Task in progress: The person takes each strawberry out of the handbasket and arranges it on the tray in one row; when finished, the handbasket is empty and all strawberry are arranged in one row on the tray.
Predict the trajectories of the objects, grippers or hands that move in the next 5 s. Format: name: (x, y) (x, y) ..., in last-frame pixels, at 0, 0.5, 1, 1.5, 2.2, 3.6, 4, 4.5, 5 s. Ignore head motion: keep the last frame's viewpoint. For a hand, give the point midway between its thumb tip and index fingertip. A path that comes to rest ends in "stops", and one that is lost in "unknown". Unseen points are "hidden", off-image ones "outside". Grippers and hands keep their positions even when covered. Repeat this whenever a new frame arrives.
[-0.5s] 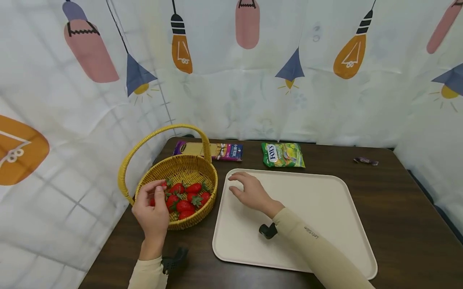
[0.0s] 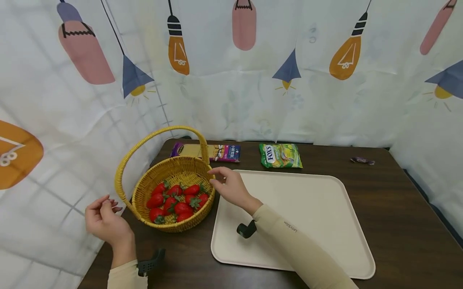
red strawberry: (184, 216) (184, 216) (184, 216) (184, 216) (181, 216) (216, 193) (242, 181) (246, 185) (238, 191)
left hand: (98, 198) (131, 186) (133, 183) (132, 183) (132, 184) (137, 180) (133, 181) stops
right hand: (201, 179) (189, 178) (172, 186) (169, 203) (172, 220) (204, 191) (232, 177) (237, 182) (231, 189)

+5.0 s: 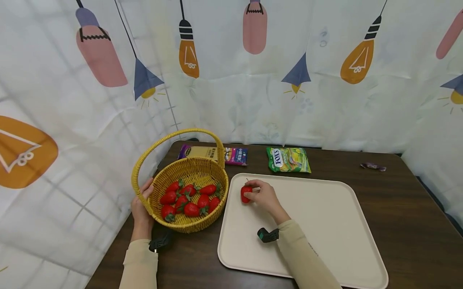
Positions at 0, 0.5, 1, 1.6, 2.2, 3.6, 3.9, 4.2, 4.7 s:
red strawberry: (246, 194) (240, 199) (235, 198) stops
right hand: (238, 192) (233, 197) (230, 196) (233, 192) (236, 182) (181, 191) (178, 200) (179, 205) (177, 213)

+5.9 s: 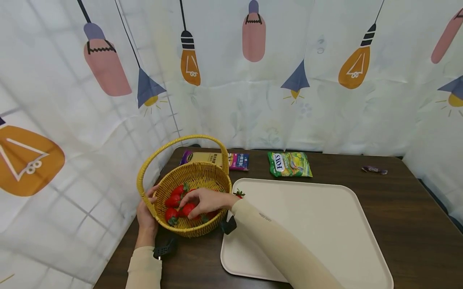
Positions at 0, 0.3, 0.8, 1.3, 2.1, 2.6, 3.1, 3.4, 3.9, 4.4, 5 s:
red strawberry: (190, 210) (193, 204) (215, 198) (236, 203) (263, 187) (261, 195) (254, 200) (252, 202) stops
right hand: (175, 216) (178, 207) (200, 199) (226, 198) (254, 183) (254, 193) (247, 199) (245, 201) (244, 202) (243, 201) (254, 188)

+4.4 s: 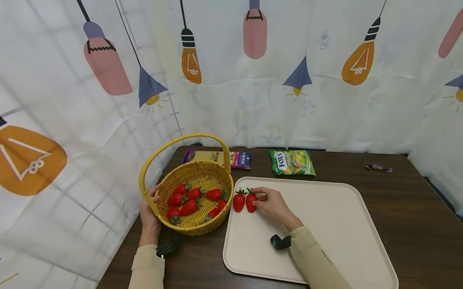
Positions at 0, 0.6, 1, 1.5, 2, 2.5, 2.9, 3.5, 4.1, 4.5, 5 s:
red strawberry: (214, 194) (214, 194) (214, 194) (214, 194) (214, 194) (214, 194) (209, 205) (203, 211) (200, 207) (204, 205) (211, 199)
right hand: (245, 200) (256, 187) (240, 187) (209, 184) (194, 188) (191, 190) (193, 203) (192, 214) (188, 213) (190, 210) (201, 203)

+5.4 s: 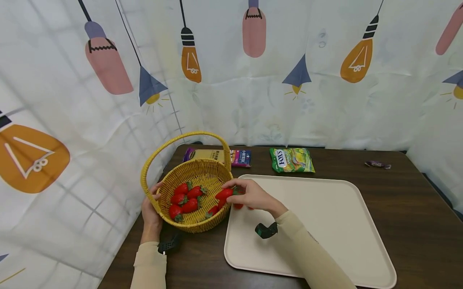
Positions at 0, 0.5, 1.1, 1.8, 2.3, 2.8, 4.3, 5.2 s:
red strawberry: (225, 194) (247, 192) (266, 186) (274, 192) (271, 196) (269, 199) (264, 200) (264, 200)
right hand: (217, 196) (240, 192) (259, 183) (265, 183) (260, 187) (259, 195) (264, 190) (227, 183)

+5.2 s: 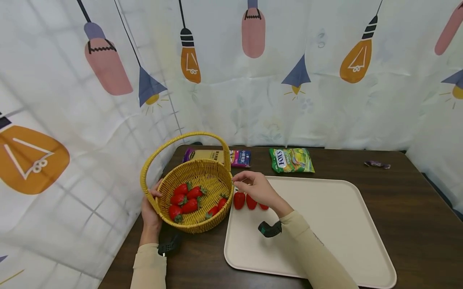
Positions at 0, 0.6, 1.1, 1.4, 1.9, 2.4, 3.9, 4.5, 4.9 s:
red strawberry: (190, 206) (190, 206) (190, 206) (190, 206) (190, 206) (190, 213) (206, 198) (229, 204) (246, 199)
right hand: (226, 184) (192, 196) (188, 200) (183, 201) (180, 206) (181, 214) (195, 201) (220, 205) (236, 201)

